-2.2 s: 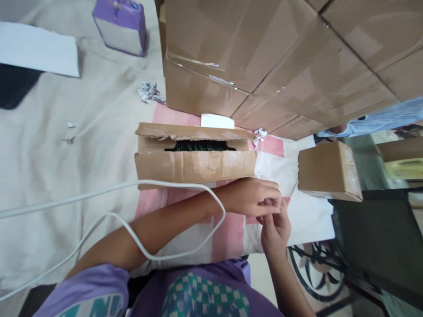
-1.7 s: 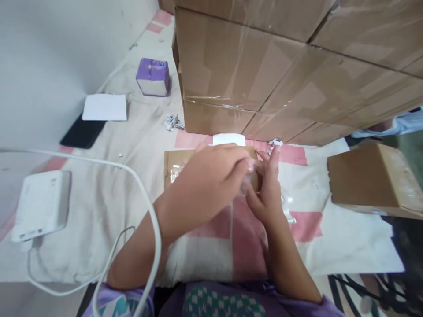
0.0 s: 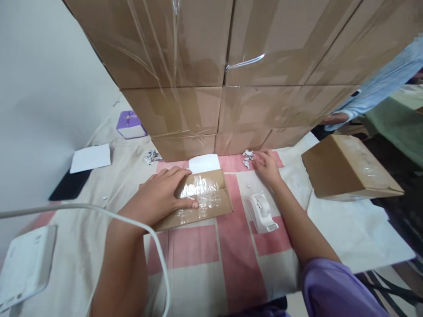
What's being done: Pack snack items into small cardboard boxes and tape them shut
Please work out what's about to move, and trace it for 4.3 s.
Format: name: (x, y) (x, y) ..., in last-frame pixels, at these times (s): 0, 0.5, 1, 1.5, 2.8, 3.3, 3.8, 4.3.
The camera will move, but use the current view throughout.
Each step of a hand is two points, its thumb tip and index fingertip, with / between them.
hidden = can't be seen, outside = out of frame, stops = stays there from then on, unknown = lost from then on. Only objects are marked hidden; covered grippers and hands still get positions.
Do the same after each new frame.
right hand: (255, 158)/(251, 153) (258, 153)/(257, 155) (264, 150)/(263, 156) (264, 152)/(263, 152) (248, 156)/(244, 154) (248, 157)/(249, 155) (253, 155)/(252, 157) (248, 158)/(249, 163)

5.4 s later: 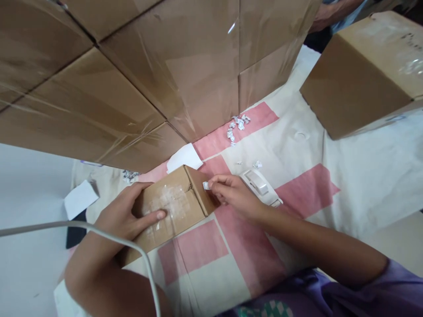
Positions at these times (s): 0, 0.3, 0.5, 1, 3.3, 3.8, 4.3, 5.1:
small brown cardboard box: (169, 210) (169, 209) (169, 209) (167, 209) (169, 208) (172, 246) (162, 265) outside
white paper sheet: (184, 158) (184, 158) (184, 158) (184, 158) (184, 158) (151, 190) (116, 223) (131, 206)
left hand: (166, 205)/(156, 188) (166, 206)/(154, 190) (166, 206)/(154, 190) (164, 205)/(153, 188) (165, 202)/(156, 187) (169, 214)/(169, 207) (119, 238)/(133, 232) (129, 231)/(104, 227)
right hand: (205, 184)/(214, 192) (202, 188)/(208, 193) (203, 187)/(211, 186) (207, 191)/(202, 189) unknown

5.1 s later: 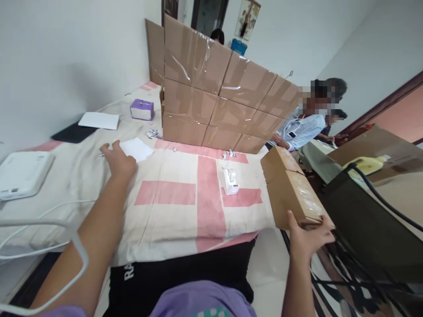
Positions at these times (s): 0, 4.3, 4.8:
small brown cardboard box: (299, 199) (269, 171) (269, 171)
small brown cardboard box: hidden (165, 102) (166, 94)
white paper sheet: (136, 149) (190, 145) (190, 145)
left hand: (136, 155)/(121, 142) (119, 116)/(115, 110) (131, 106)/(123, 106)
right hand: (287, 212)/(324, 215) (187, 138)/(188, 141) (144, 93)/(158, 82)

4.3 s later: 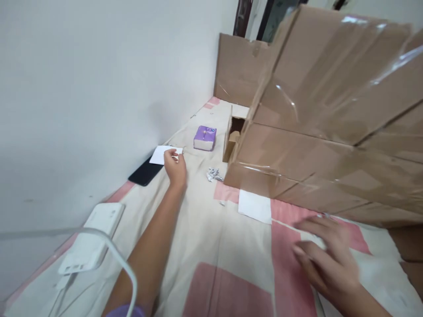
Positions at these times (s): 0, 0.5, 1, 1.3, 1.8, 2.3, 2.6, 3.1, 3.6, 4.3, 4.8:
small brown cardboard box: (233, 137) (236, 127) (223, 117) (196, 110) (265, 243) (275, 271) (287, 289) (293, 291) (326, 304) (291, 304) outside
purple soft packet: (205, 138) (205, 138) (196, 131) (202, 167) outside outside outside outside (301, 234) (281, 293) (251, 279)
left hand: (183, 156)/(180, 150) (195, 139)/(188, 137) (188, 135)/(187, 131) unknown
right hand: (274, 232)/(278, 242) (212, 128)/(229, 113) (213, 126)/(210, 123) (189, 127)/(184, 122) (310, 301)/(301, 309) outside/(321, 315) outside outside outside outside outside

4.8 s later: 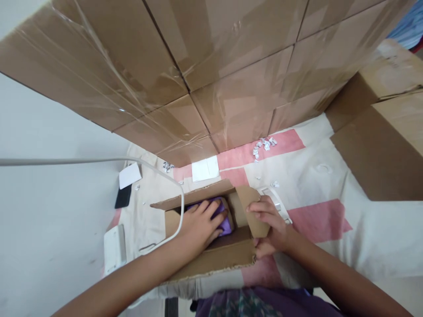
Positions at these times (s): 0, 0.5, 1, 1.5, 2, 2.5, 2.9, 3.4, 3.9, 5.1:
small brown cardboard box: (210, 229) (205, 221) (205, 222) (202, 202) (185, 202) stops
purple soft packet: (213, 218) (192, 195) stops
left hand: (221, 224)/(225, 210) (171, 214)/(149, 196) (179, 261)/(185, 224) (191, 222)/(191, 202) (273, 242)/(280, 227) (286, 226)/(282, 195) (283, 225)/(276, 191) stops
right hand: (244, 249)/(255, 219) (245, 250)/(237, 221) (242, 223)/(241, 192) (275, 211)/(269, 198) (288, 208)/(283, 213) (283, 211)/(283, 220) (290, 219)/(292, 228) (283, 231)/(287, 246) (278, 230)/(290, 252) (278, 229)/(297, 256)

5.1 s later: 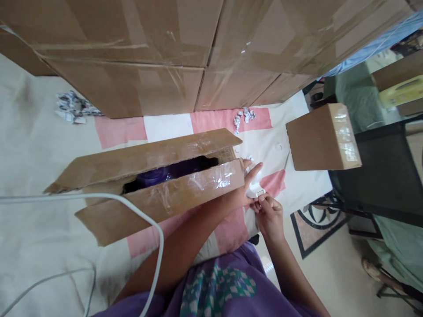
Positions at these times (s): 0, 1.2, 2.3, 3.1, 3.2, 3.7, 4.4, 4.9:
small brown cardboard box: (159, 183) (159, 183) (159, 183) (159, 183) (159, 183) (159, 183) (159, 183) (169, 174)
strip of clear tape: hidden hidden (257, 200) (264, 200) (266, 200) (267, 201) (301, 249) (213, 165)
left hand: (259, 194)/(260, 165) (261, 194)/(260, 166) (255, 195)/(265, 170) (258, 202)/(262, 194) (259, 202)/(262, 195) (270, 209)/(265, 202) (312, 256)/(306, 254) (212, 166)/(224, 162)
right hand: (259, 197)/(267, 214) (262, 200)/(266, 216) (257, 205)/(261, 221) (257, 207)/(262, 209) (256, 207)/(263, 206) (249, 211)/(254, 208) (268, 204)/(280, 194) (210, 175)/(236, 137)

